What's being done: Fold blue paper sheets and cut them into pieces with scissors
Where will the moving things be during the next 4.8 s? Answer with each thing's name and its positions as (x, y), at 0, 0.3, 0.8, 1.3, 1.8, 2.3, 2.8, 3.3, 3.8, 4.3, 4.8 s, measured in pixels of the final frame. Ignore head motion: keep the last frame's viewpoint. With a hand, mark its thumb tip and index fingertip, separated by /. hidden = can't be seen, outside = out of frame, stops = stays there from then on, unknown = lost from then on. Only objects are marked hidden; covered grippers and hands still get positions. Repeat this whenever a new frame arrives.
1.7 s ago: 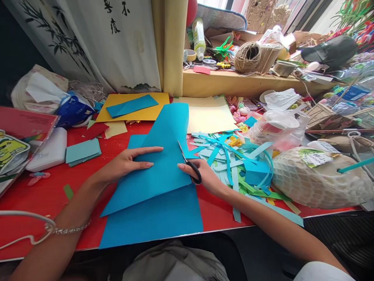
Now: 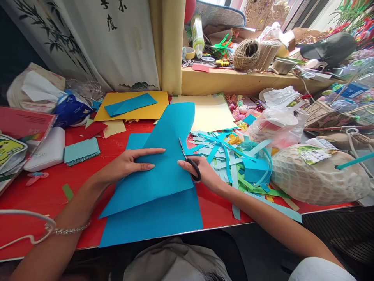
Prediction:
black-handled scissors: (188, 161) (188, 161) (189, 159) (188, 160) (189, 159) (190, 158) (191, 157) (192, 156) (195, 154) (196, 153) (198, 151)
large creased blue paper sheet: (159, 168) (159, 168) (159, 169) (159, 171) (160, 172) (160, 174) (161, 175) (162, 178) (164, 180) (165, 182) (166, 184)
left hand: (156, 164)/(164, 150) (156, 164)/(163, 150) (158, 166)/(165, 152) (158, 166)/(166, 151) (159, 168)/(167, 153) (159, 170)/(169, 156) (160, 172)/(170, 158) (162, 174)/(172, 159) (165, 177)/(175, 162) (165, 179)/(176, 164) (167, 180)/(177, 166)
right hand: (179, 163)/(190, 172) (179, 163)/(190, 172) (181, 161)/(188, 171) (180, 163)/(188, 171) (181, 162)/(189, 170) (182, 161)/(192, 169) (183, 160)/(192, 169) (184, 159)/(193, 168) (185, 157)/(193, 166) (188, 154)/(195, 164) (189, 152)/(197, 163)

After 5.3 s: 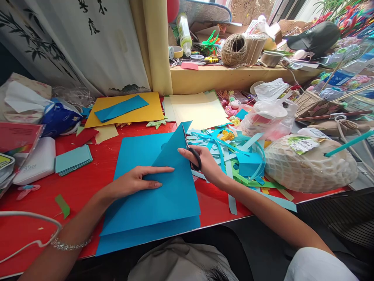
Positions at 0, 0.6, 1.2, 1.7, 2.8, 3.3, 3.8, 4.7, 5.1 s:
black-handled scissors: (191, 149) (192, 147) (192, 146) (211, 142) (177, 164) (172, 149) (166, 134) stops
large creased blue paper sheet: (162, 187) (163, 189) (163, 189) (147, 190) (154, 211) (154, 211) (154, 211) (152, 210) (157, 212)
blue rectangular paper offcut: hidden (170, 146) (170, 146) (170, 146) (150, 140) (103, 170) (100, 169) (91, 168) (91, 168)
left hand: (163, 184)/(174, 168) (163, 185)/(175, 170) (162, 185)/(173, 171) (143, 176)/(155, 158) (137, 135)/(133, 135) (95, 144)/(97, 136) unknown
right hand: (181, 151)/(193, 160) (183, 148)/(193, 158) (184, 148)/(189, 158) (205, 142)/(195, 144) (169, 170)/(168, 165) (173, 156)/(172, 143) (169, 135)/(167, 132) (179, 149)/(177, 150) (193, 200)/(186, 181)

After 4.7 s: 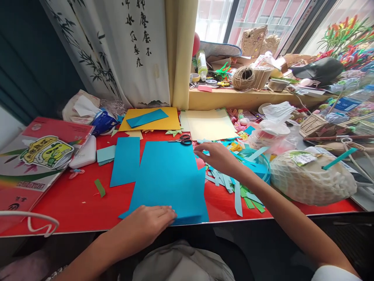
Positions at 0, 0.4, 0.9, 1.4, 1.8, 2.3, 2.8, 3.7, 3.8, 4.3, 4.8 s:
large creased blue paper sheet: (169, 199) (178, 195) (174, 206) (163, 203) (175, 204) (178, 220) (176, 200) (174, 190) (174, 191) (178, 165) (189, 149)
left hand: (170, 222)/(179, 217) (164, 202)/(155, 210) (141, 179)/(129, 191) (134, 189)/(112, 176) (139, 201)/(134, 191) (138, 214)/(153, 208) (173, 197)/(178, 186) (188, 181)/(183, 168) (188, 186)/(183, 174) (176, 156)/(170, 157) (168, 140)/(163, 135)
right hand: (195, 151)/(193, 153) (207, 186)/(202, 173) (215, 187)/(209, 192) (212, 198)/(199, 191) (197, 230)/(180, 219) (223, 233)/(203, 238) (208, 210)/(209, 218) (202, 180)/(204, 181) (201, 180)/(204, 178) (201, 145)/(202, 152) (218, 136)/(213, 136)

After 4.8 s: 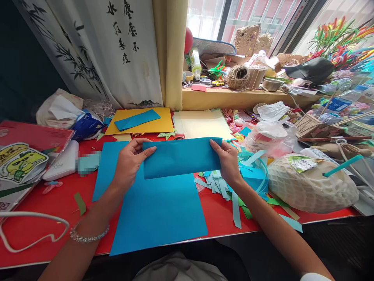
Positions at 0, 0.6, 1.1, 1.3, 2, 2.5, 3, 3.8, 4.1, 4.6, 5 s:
large creased blue paper sheet: (181, 157) (179, 156) (182, 155) (182, 155) (180, 154) (181, 156) (181, 156) (183, 157) (179, 167) (165, 187) (165, 195)
left hand: (157, 148)/(152, 142) (153, 145)/(148, 142) (154, 147)/(149, 147) (153, 146)/(148, 145) (151, 146)/(147, 144) (152, 146)/(147, 145) (152, 147)/(146, 145) (177, 132)/(177, 126) (210, 116)/(206, 122) (178, 122)/(174, 130) (163, 133)/(160, 141)
right hand: (213, 142)/(207, 141) (214, 142)/(211, 149) (218, 140)/(219, 152) (219, 139)/(217, 150) (216, 141)/(209, 140) (216, 141)/(210, 141) (217, 141)/(212, 146) (207, 135)/(211, 146) (201, 127)/(195, 132) (194, 142)/(201, 151) (187, 143)/(189, 151)

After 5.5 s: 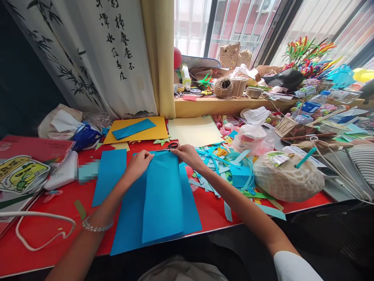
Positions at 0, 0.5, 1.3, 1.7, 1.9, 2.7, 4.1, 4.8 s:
large creased blue paper sheet: (164, 195) (169, 197) (166, 209) (170, 214) (170, 211) (162, 195) (184, 206) (182, 206)
left hand: (158, 152)/(154, 157) (174, 153)/(172, 155) (166, 144)/(164, 148) (173, 154)/(171, 160) (171, 154)/(169, 160) (170, 141)/(169, 146) (188, 153)/(184, 156) (185, 154)/(182, 155)
right hand: (168, 149)/(173, 157) (171, 149)/(174, 158) (166, 161)/(171, 169) (168, 160)/(168, 166) (167, 161)/(170, 167) (172, 161)/(173, 169) (184, 168)/(179, 168) (182, 164)/(187, 173)

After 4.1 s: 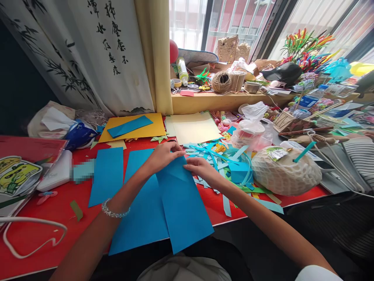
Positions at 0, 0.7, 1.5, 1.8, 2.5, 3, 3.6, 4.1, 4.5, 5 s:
large creased blue paper sheet: (183, 203) (181, 203) (164, 150) (182, 188) (185, 210) (183, 201) (166, 177) (182, 198) (180, 206) (180, 210)
left hand: (186, 150)/(183, 153) (183, 150)/(180, 152) (150, 121)/(150, 124) (216, 238)/(213, 231) (186, 158)/(186, 161) (178, 147)/(178, 150) (157, 133)/(158, 136) (215, 246)/(217, 234) (180, 153)/(179, 150) (181, 154)/(182, 159)
right hand: (182, 165)/(177, 165) (180, 161)/(185, 170) (188, 210)/(186, 221) (194, 167)/(189, 172) (185, 163)/(181, 168) (187, 169)/(186, 177) (193, 193)/(190, 201) (195, 171)/(187, 172) (183, 175)/(179, 174) (178, 159)/(180, 168)

